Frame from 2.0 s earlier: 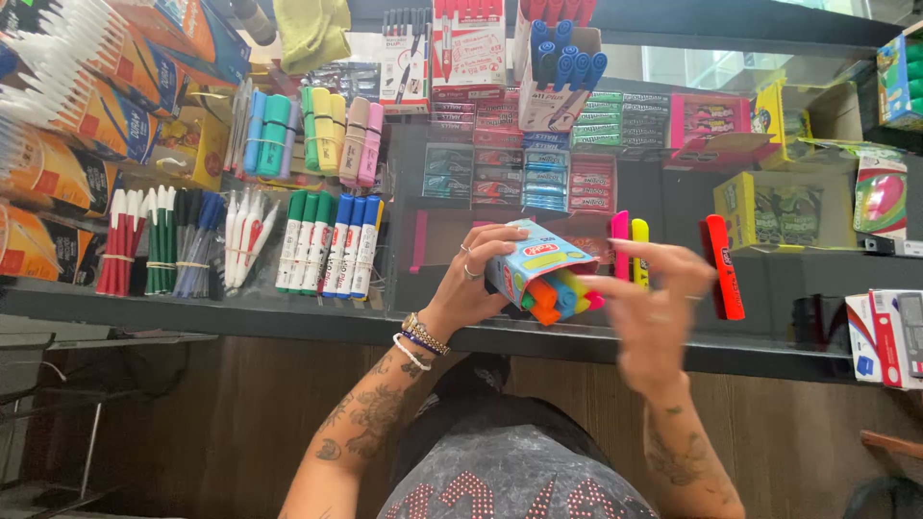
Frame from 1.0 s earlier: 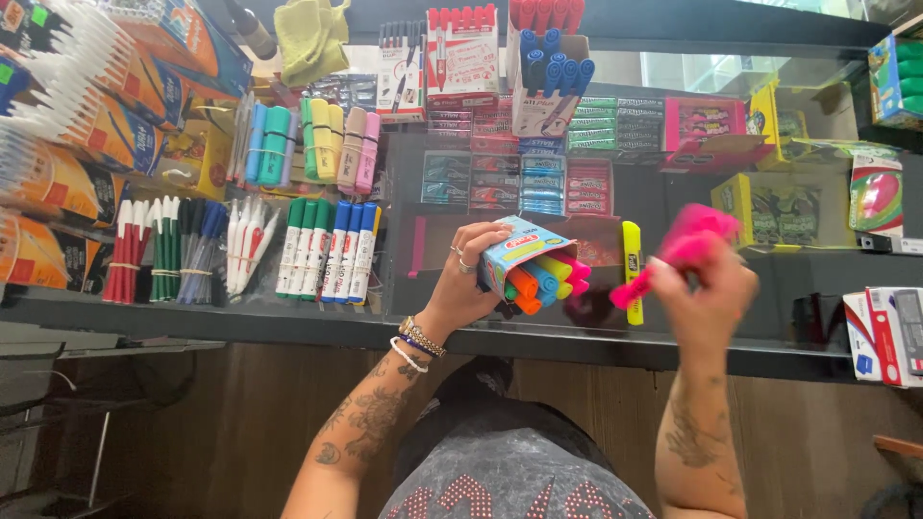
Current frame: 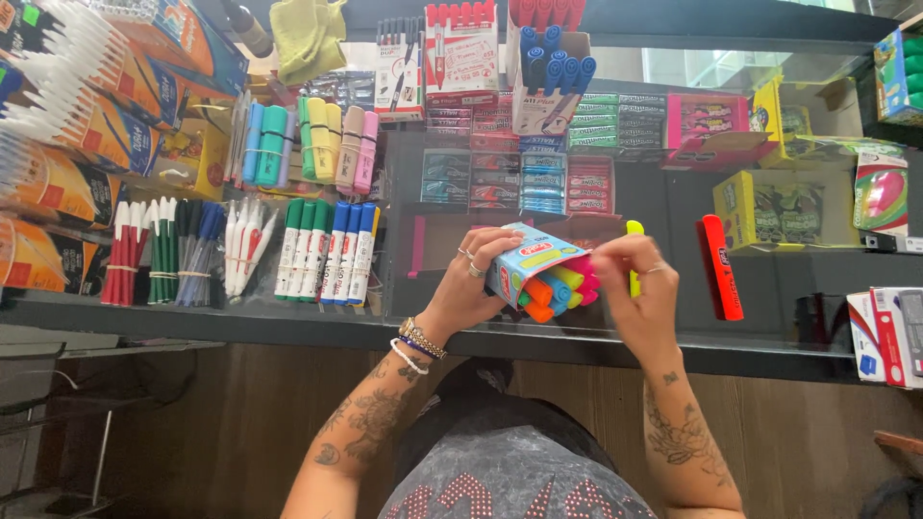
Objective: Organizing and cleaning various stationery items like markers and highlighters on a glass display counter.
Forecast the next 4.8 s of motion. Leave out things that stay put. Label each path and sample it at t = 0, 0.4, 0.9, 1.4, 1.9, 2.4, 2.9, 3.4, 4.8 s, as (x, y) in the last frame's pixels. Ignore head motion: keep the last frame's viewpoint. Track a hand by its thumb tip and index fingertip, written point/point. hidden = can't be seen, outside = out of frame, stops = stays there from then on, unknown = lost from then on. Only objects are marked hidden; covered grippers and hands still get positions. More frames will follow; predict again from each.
yellow highlighter: (635, 268) (633, 268) (670, 292) (580, 265) (573, 259) hidden hidden hidden hidden
red-orange highlighter: (721, 267) (721, 267) (721, 267) (721, 267) (699, 259) (557, 261) (551, 262) (513, 229) (508, 223)
right hand: (595, 256)/(597, 253) (624, 261)/(643, 244) (707, 297)/(733, 289) (666, 248)/(665, 214) (705, 256)/(723, 244) (557, 264)/(584, 249) (555, 275)/(564, 246) (552, 233)/(540, 188) (611, 224)/(547, 165)

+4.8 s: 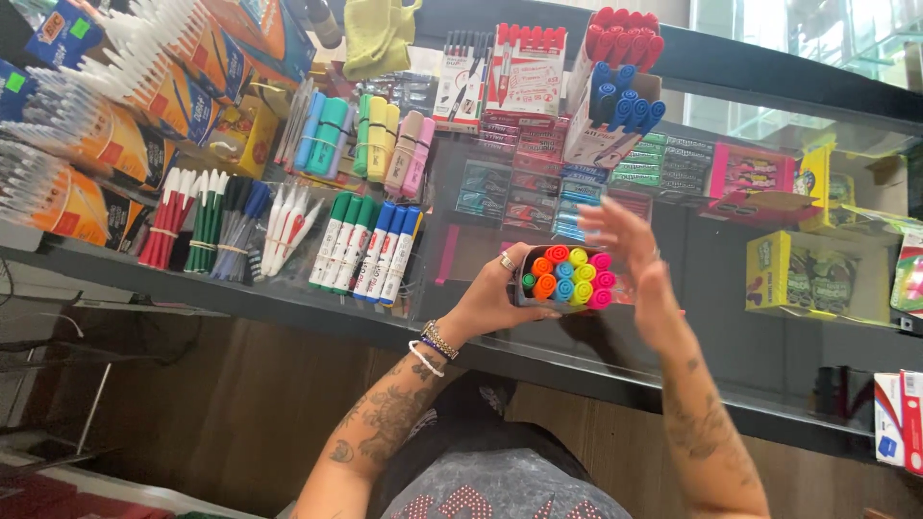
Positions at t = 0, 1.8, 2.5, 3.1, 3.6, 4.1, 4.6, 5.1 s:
light blue highlighter box: (560, 278) (604, 160) stops
red-orange highlighter: (557, 255) (614, 118) stops
cardboard stapler display box: outside outside outside outside outside (902, 169) (700, 193) (646, 283)
pink mini stapler: hidden outside outside outside outside outside (905, 246) hidden
pink mini stapler: hidden outside outside outside outside outside (898, 225) hidden
yellow mini stapler: hidden outside outside outside outside outside (833, 246) (727, 349)
yellow mini stapler: hidden outside outside outside outside outside (831, 226) (740, 329)
yellow mini stapler: hidden outside outside outside outside outside (834, 205) (750, 309)
green mini stapler: hidden outside outside outside outside outside (771, 245) hidden
green mini stapler: hidden outside outside outside outside outside (769, 226) hidden
green mini stapler: hidden outside outside outside outside outside (767, 206) (695, 288)
green mini stapler: hidden outside outside outside outside outside (766, 186) (704, 270)
left hand: (556, 316)/(550, 256) (644, 283)/(616, 213) (794, 427)/(829, 387) (737, 352)/(764, 322) outside outside/(914, 175) (735, 258)/(717, 252) (706, 359)/(702, 323)
right hand: (662, 274)/(601, 203) (666, 269)/(686, 228) (764, 461)/(824, 423) outside (829, 507)/outside (722, 446)/(705, 439) (782, 429)/(817, 404) (719, 340)/(736, 311)

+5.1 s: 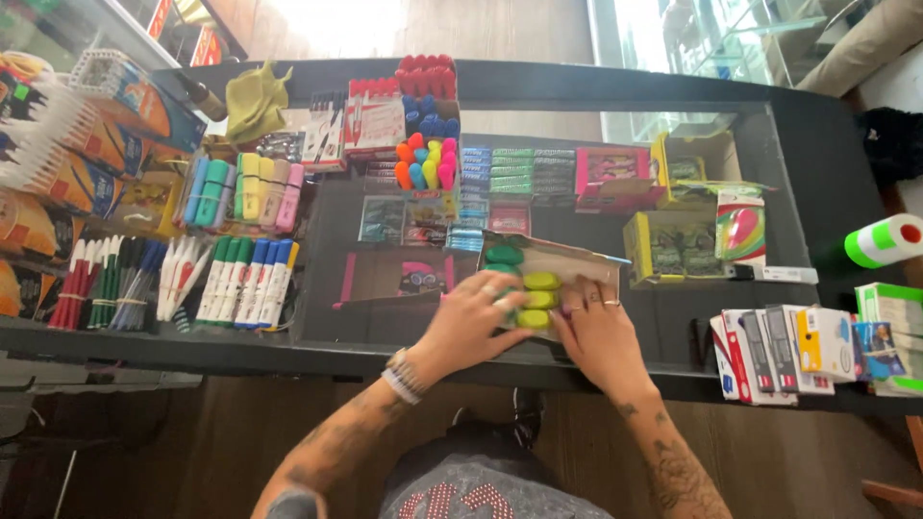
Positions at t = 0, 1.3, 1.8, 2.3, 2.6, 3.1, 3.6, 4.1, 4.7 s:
cardboard stapler display box: (551, 285) (516, 252) (520, 248) (603, 231) (624, 255) (561, 259) (561, 253) stops
pink mini stapler: hidden hidden hidden hidden (614, 313) (575, 310) (572, 307) (579, 303) (584, 302)
pink mini stapler: hidden hidden hidden hidden (631, 298) (583, 291) hidden hidden hidden
yellow mini stapler: (532, 319) hidden hidden hidden (589, 277) (539, 286) hidden hidden hidden
yellow mini stapler: (538, 300) hidden hidden hidden (604, 262) (547, 270) stops
yellow mini stapler: (541, 281) hidden hidden hidden (620, 249) (556, 255) stops
green mini stapler: hidden hidden hidden hidden (556, 237) (528, 250) (502, 261) stops
green mini stapler: hidden hidden hidden hidden (575, 227) (510, 247) stops
green mini stapler: (499, 271) hidden hidden hidden (593, 216) (520, 233) stops
green mini stapler: (503, 255) hidden hidden hidden (611, 204) (529, 220) stops
left hand: (529, 333)/(520, 302) (564, 236)/(564, 210) (566, 247)/(573, 228) (592, 260)/(585, 231) (598, 298)/(595, 246) (538, 311)/(536, 274) (559, 327)/(552, 290) (556, 319)/(550, 298) (557, 319)/(546, 305)
right hand: (556, 317)/(568, 290) (504, 317)/(509, 293) (492, 313)/(518, 271) (614, 275)/(663, 258) (653, 290)/(688, 284) (618, 277)/(647, 268) (562, 309)/(567, 292) (568, 315)/(569, 295) (577, 321)/(567, 290)

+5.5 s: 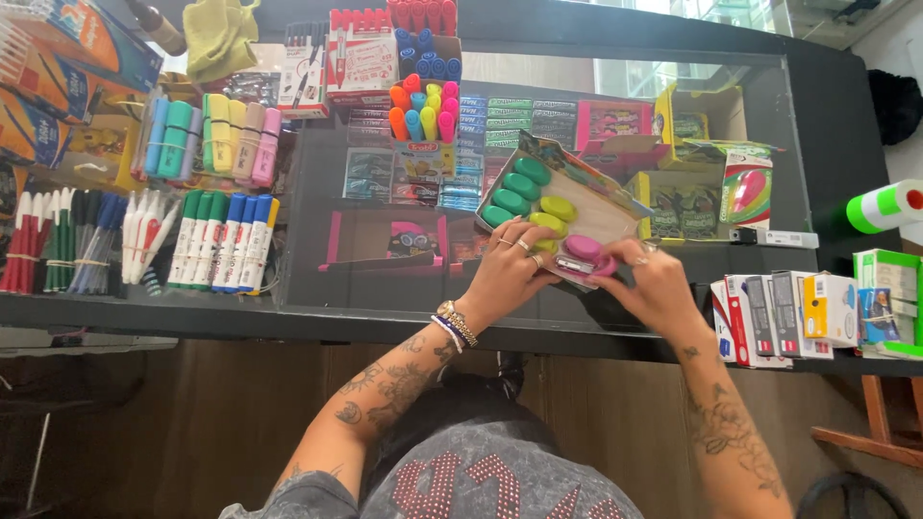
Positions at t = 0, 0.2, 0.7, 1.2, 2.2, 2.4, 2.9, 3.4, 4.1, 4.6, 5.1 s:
cardboard stapler display box: (564, 208) (563, 209) (563, 206) (563, 206) (564, 205) (563, 207) (563, 219) (565, 224) (591, 210) (594, 183) (596, 181)
pink mini stapler: (588, 265) (619, 257) (590, 281) (543, 285) (452, 258) stops
pink mini stapler: (583, 247) (580, 250) (583, 247) (583, 247) (581, 247) (581, 240) (486, 280) (487, 277) stops
yellow mini stapler: (544, 245) (542, 245) (537, 239) (537, 239) (539, 239) (538, 240) (521, 238) (535, 236) (552, 234) (569, 210) hidden
yellow mini stapler: (548, 225) (547, 226) (549, 222) (549, 222) (549, 224) (548, 224) (541, 229) (551, 223) (566, 215) hidden hidden
yellow mini stapler: (558, 208) (557, 209) (560, 206) (560, 206) (560, 208) (559, 208) (558, 218) (551, 209) (539, 195) (584, 201) hidden
green mini stapler: (498, 218) (497, 216) (502, 215) (502, 215) (502, 216) (502, 216) (500, 213) (493, 213) hidden hidden (525, 177)
green mini stapler: (511, 202) (510, 200) (513, 199) (513, 199) (514, 200) (513, 200) (514, 200) (508, 198) hidden hidden (543, 162)
green mini stapler: (521, 186) (521, 186) (524, 182) (524, 182) (524, 184) (523, 185) (530, 188) (524, 185) (545, 167) (559, 155) (560, 151)
green mini stapler: (532, 170) (533, 170) (535, 167) (535, 167) (536, 169) (535, 169) (544, 176) (543, 175) (551, 164) (575, 143) (575, 140)
left hand: (562, 278)/(547, 263) (561, 279)/(544, 265) (593, 308)/(595, 249) (553, 296)/(556, 265) (579, 316)/(585, 279) (577, 318)/(585, 280) (553, 367)/(552, 339) (568, 244)/(569, 218) (555, 202)/(547, 184) (580, 225)/(571, 205) (597, 211)/(585, 193)
right hand: (591, 281)/(602, 256) (610, 267)/(630, 244) (573, 302)/(609, 275) (562, 302)/(595, 270) (587, 268)/(598, 244) (583, 257)/(601, 235) (481, 300)/(499, 278) (575, 272)/(590, 266) (586, 254)/(605, 218) (591, 235)/(616, 206) (591, 234)/(615, 210)

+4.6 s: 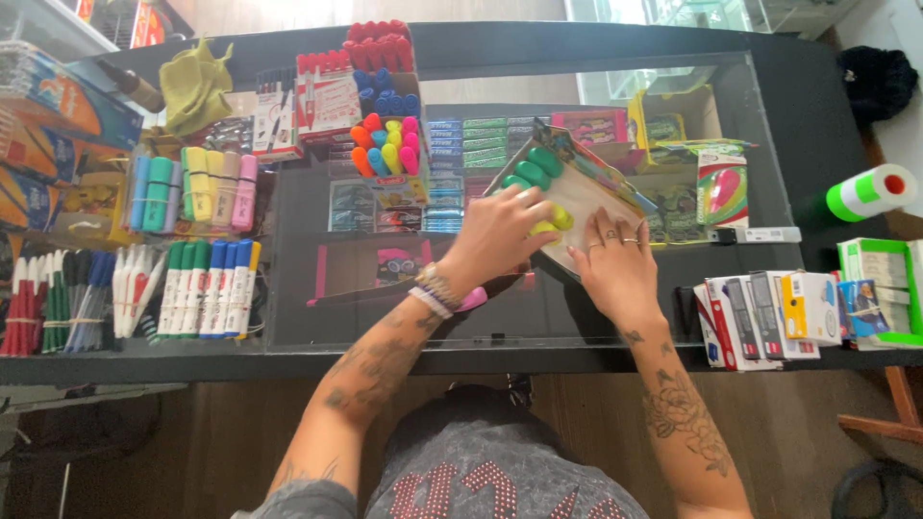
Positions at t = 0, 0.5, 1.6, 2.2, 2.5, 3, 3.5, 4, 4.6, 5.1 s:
cardboard stapler display box: (568, 199) (569, 197) (579, 197) (577, 199) (584, 205) (584, 199) (588, 206) (584, 206) (590, 212) (597, 212)
yellow mini stapler: (542, 229) hidden hidden (490, 257) stops
yellow mini stapler: (560, 218) hidden (558, 235) (472, 218) (473, 222) (475, 230) stops
green mini stapler: hidden (500, 199) hidden (518, 200) (525, 205) (528, 205) (533, 224) (475, 208) (472, 210) (469, 212)
green mini stapler: hidden (515, 183) (530, 183) (532, 187) (538, 191) (542, 191) (543, 204) (536, 205) (541, 213) (552, 218)
green mini stapler: (531, 174) (530, 171) (544, 172) (547, 174) (552, 178) (553, 177) (545, 189) (544, 189) (548, 196) (557, 195)
green mini stapler: (545, 161) (544, 159) (558, 161) (560, 162) (565, 166) (565, 165) (553, 172) (554, 173) (556, 180) (561, 179)
left hand: (555, 244)/(544, 224) (574, 226)/(561, 208) (552, 256)/(552, 228) (481, 225)/(479, 211) (505, 206)/(497, 190) (517, 195)/(522, 181) (518, 246)/(521, 219) (470, 216)/(470, 206) (530, 218)/(526, 193) (544, 234)/(547, 209)
right hand: (571, 250)/(593, 219) (570, 250)/(592, 223) (572, 261)/(600, 227) (572, 263)/(604, 226) (580, 267)/(608, 223) (550, 257)/(558, 211) (559, 263)/(552, 242) (562, 258)/(549, 235) (567, 264)/(554, 243) (566, 262)/(569, 247)

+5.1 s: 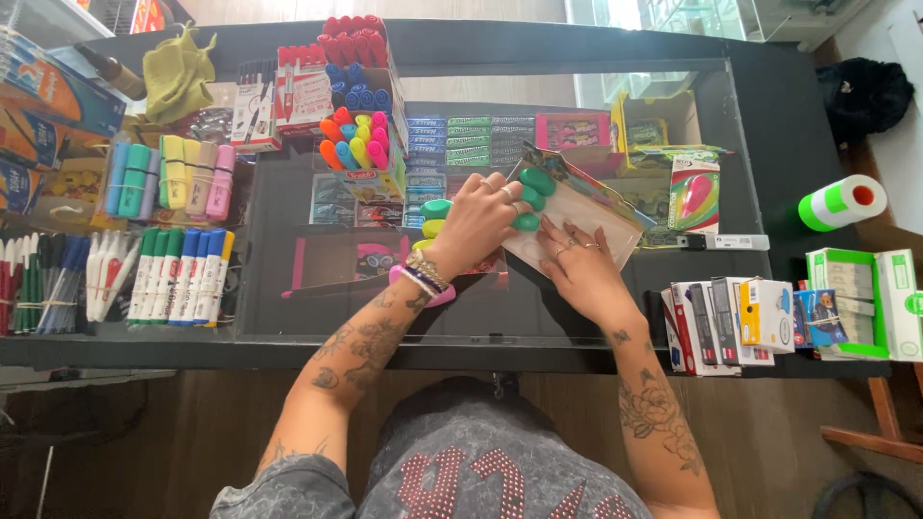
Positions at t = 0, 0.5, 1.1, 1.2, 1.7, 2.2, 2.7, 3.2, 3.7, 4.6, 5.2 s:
cardboard stapler display box: (571, 216) (563, 213) (573, 218) (572, 217) (569, 220) (578, 214) (578, 218) (573, 222) (571, 229) (677, 74) (741, 71)
green mini stapler: (524, 221) (400, 230) stops
green mini stapler: (531, 198) (527, 196) (534, 200) (533, 204) (451, 173) (452, 183) stops
green mini stapler: (537, 182) (540, 181) (544, 183) (542, 183) (540, 185) (552, 191) (549, 198) (382, 222) (355, 248) (367, 249) (367, 249)
left hand: (519, 236)/(522, 211) (403, 240)/(399, 220) (532, 218)/(528, 186) (528, 221)/(525, 192) (445, 186)/(441, 170) (541, 202)/(549, 178) (549, 203)/(555, 181) (396, 234)/(387, 208) (368, 251)/(356, 237) (643, 136)/(649, 131) (708, 187)/(720, 152)
right hand: (539, 265)/(544, 250) (542, 264)/(541, 227) (541, 263)/(543, 242) (542, 262)/(542, 239) (540, 269)/(542, 236) (532, 265)/(564, 221) (527, 262)/(563, 226) (528, 252)/(549, 215) (544, 301)/(552, 274) (647, 458)/(640, 423) (849, 378)/(877, 376)

